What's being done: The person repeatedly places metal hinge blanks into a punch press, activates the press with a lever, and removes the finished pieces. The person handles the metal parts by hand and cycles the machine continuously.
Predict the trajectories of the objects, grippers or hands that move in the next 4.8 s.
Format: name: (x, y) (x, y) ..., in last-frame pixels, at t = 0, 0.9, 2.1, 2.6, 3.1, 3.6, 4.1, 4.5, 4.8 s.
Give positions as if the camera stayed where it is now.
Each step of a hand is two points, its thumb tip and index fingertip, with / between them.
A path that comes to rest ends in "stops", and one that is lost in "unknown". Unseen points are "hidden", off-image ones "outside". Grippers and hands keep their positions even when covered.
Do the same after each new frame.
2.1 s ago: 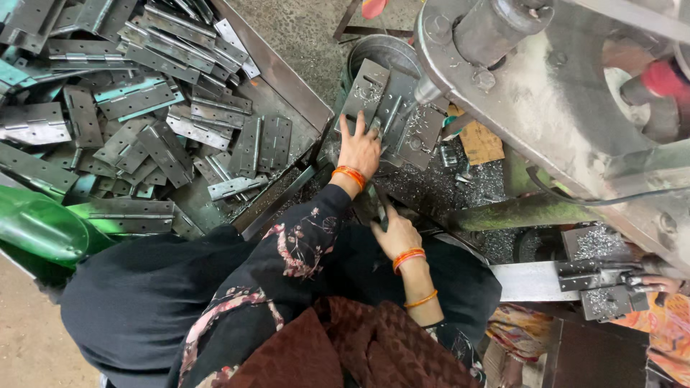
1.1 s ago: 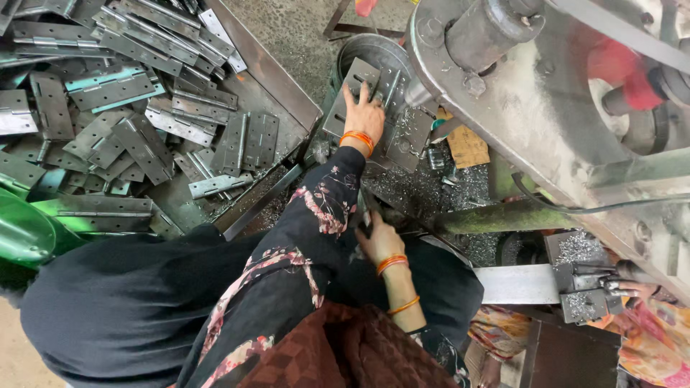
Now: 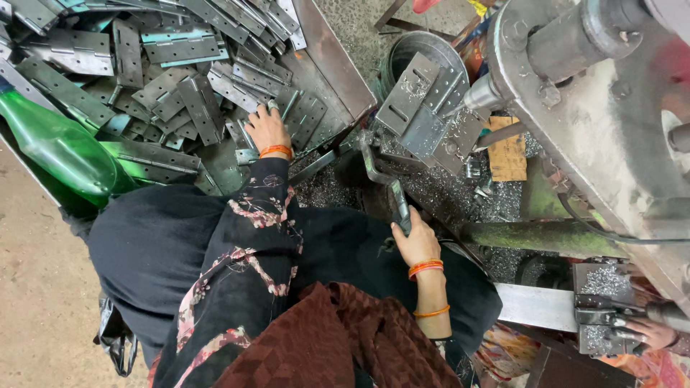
bent metal press lever: (398, 202) (420, 204) (411, 199) (410, 195) (408, 201) (420, 212) (438, 217) (451, 222) (448, 235)
steel hinge blank: (288, 112) (375, 87) (431, 114) (432, 104) (435, 101) (438, 102) (435, 103) (428, 124) (419, 147)
left hand: (282, 129)/(273, 116) (347, 102)/(336, 67) (407, 140)/(409, 129) (411, 133)/(409, 126) (408, 130)/(413, 120) (413, 122)/(416, 114) (416, 105)/(419, 97) (402, 156)/(402, 136) (384, 170)/(389, 161)
right hand: (393, 224)/(412, 205) (391, 223)/(411, 204) (388, 222)/(406, 209) (386, 220)/(406, 202) (384, 224)/(401, 211) (381, 228)/(400, 213) (376, 237)/(395, 222) (383, 234)/(401, 220) (382, 237)/(400, 225)

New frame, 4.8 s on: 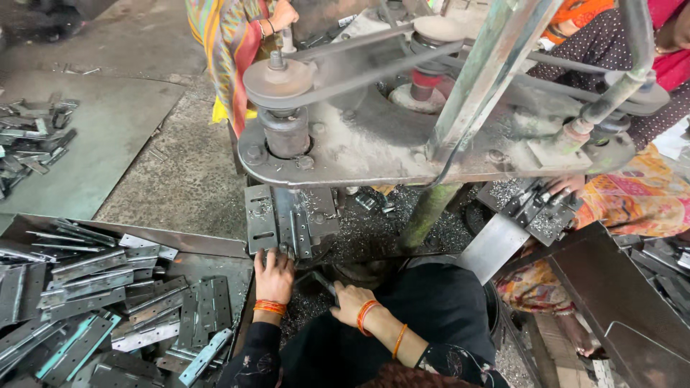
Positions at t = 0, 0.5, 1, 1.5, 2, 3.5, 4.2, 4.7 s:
bent metal press lever: (323, 282) (322, 285) (322, 285) (313, 270) (316, 272) (314, 282) (312, 277) (310, 285)
steel hinge blank: (293, 234) (315, 237) (302, 230) (304, 210) (301, 207) (289, 185) (298, 183) (296, 186)
left hand: (290, 266)/(289, 257) (290, 243)/(291, 240) (309, 261)/(297, 242) (298, 242)/(299, 228) (302, 235)/(299, 223) (271, 210)/(261, 199) (302, 214)/(296, 205) (298, 212)/(294, 205)
right hand: (332, 311)/(340, 289) (335, 238)/(340, 225) (321, 257)/(313, 242) (338, 290)/(341, 263) (341, 296)/(346, 270) (339, 305)/(345, 278) (341, 302)/(344, 272) (339, 307)/(343, 280)

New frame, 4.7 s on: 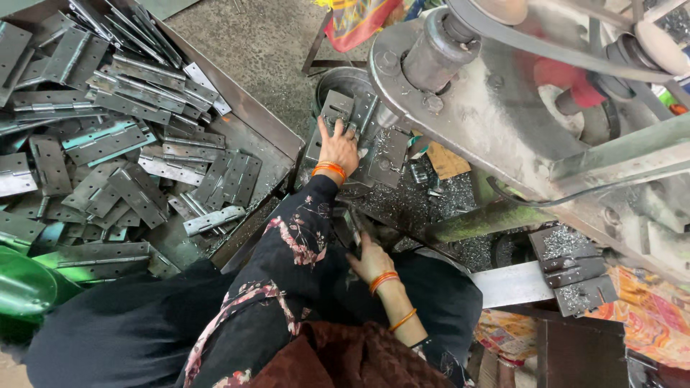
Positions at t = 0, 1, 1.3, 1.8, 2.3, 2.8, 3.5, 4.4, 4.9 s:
bent metal press lever: (353, 227) (349, 236) (349, 230) (356, 222) (363, 215) (359, 219) (355, 222) (346, 238) (345, 236)
steel hinge blank: (234, 179) (234, 179) (234, 179) (241, 171) (238, 169) (293, 141) (356, 144) (357, 138) (363, 125)
left hand: (355, 146)/(353, 136) (350, 149)/(347, 141) (278, 172)/(271, 157) (247, 190)/(235, 177) (247, 184)/(227, 172) (294, 150)/(275, 131) (347, 176)/(350, 166) (349, 164)/(346, 155) (355, 149)/(353, 138)
right hand: (348, 254)/(363, 233) (345, 258)/(363, 235) (348, 255)/(364, 230) (355, 247)/(369, 223) (356, 245)/(373, 219) (353, 248)/(368, 222) (352, 248)/(365, 223) (340, 260)/(356, 235) (340, 255)/(359, 229)

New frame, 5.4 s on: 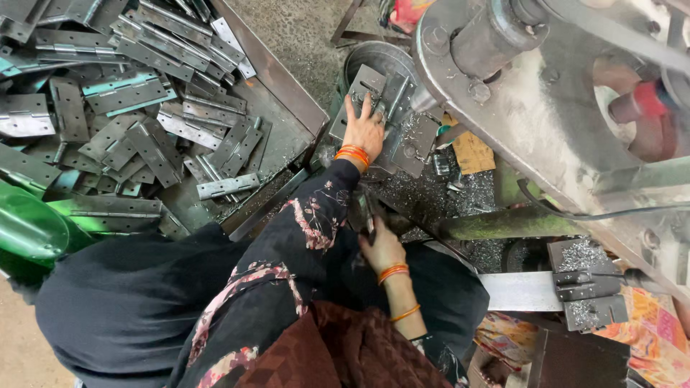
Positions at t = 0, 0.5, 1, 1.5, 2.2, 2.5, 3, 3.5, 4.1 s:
steel hinge blank: (396, 101) (395, 103) (380, 146) (392, 163) (376, 143) (383, 137) (385, 123) (389, 112) (390, 104)
left hand: (383, 131)/(379, 123) (384, 138)/(378, 125) (357, 170)/(360, 158) (377, 152)/(370, 147) (357, 180)/(360, 159) (366, 164)/(368, 153) (366, 152)/(369, 141) (377, 140)/(374, 131) (381, 133)/(378, 123)
right hand: (360, 236)/(376, 218) (364, 236)/(379, 220) (362, 236)/(379, 218) (403, 184)/(416, 171) (376, 184)/(380, 164) (367, 231)/(383, 204) (365, 233)/(379, 216) (366, 230)/(381, 207) (360, 236)/(376, 214)

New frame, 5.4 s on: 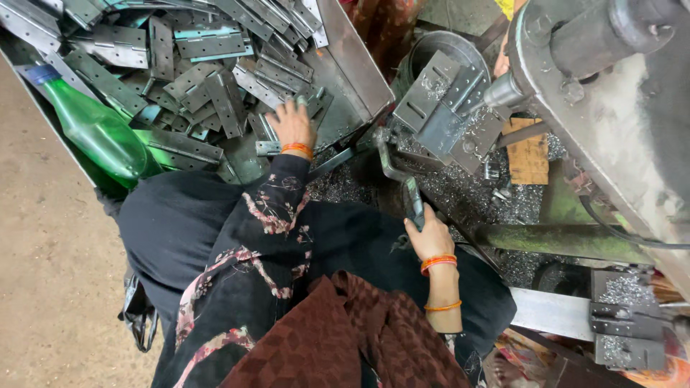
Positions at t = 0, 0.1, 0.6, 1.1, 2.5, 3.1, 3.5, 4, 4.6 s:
bent metal press lever: (413, 198) (412, 197) (416, 194) (421, 193) (420, 192) (407, 195) (405, 199) (415, 189) (426, 193)
steel hinge blank: (307, 112) (304, 108) (329, 86) (453, 117) (462, 97) (470, 87) (470, 78) (471, 80) (473, 102)
left hand: (304, 122)/(301, 101) (288, 122)/(282, 108) (331, 88)/(329, 67) (433, 163)/(453, 154) (441, 122)/(443, 109) (444, 121)/(445, 107) (443, 111)/(443, 100) (440, 118)/(434, 107) (457, 103)/(459, 85)
right hand: (405, 219)/(425, 202) (405, 218)/(424, 201) (406, 216)/(427, 198) (409, 214)/(428, 197) (409, 210)/(429, 191) (396, 218)/(418, 203) (391, 218)/(413, 200) (406, 211)/(425, 199) (411, 220)/(438, 197)

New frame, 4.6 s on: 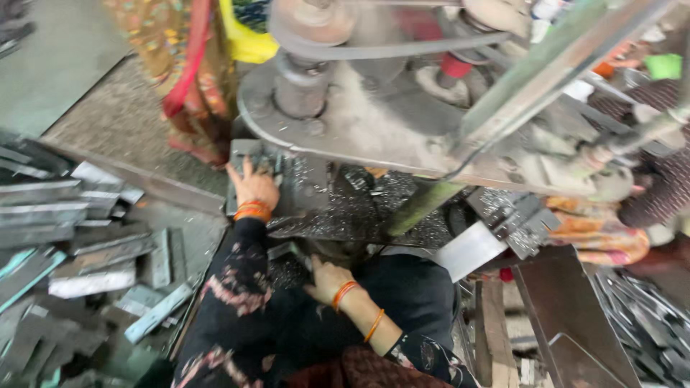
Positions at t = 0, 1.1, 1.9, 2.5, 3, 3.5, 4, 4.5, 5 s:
bent metal press lever: (302, 259) (299, 261) (296, 263) (296, 263) (294, 258) (300, 264) (296, 260) (297, 257) (302, 283)
steel hinge blank: (280, 172) (273, 174) (266, 222) (267, 209) (269, 194) (266, 187) (265, 172) (265, 166) (264, 163)
left hand: (275, 178)/(268, 164) (273, 208)/(267, 200) (265, 232)/(259, 223) (247, 215)/(233, 203) (267, 223)/(268, 210) (264, 213)/(262, 204) (271, 201)/(265, 193) (268, 203)/(266, 190) (251, 217)/(240, 201)
right hand: (306, 289)/(316, 253) (302, 287)/(309, 252) (303, 260)/(308, 239) (295, 226)/(289, 213) (300, 276)/(301, 249) (305, 288)/(310, 261) (302, 280)/(308, 255) (300, 277)/(306, 253) (302, 309)/(308, 269)

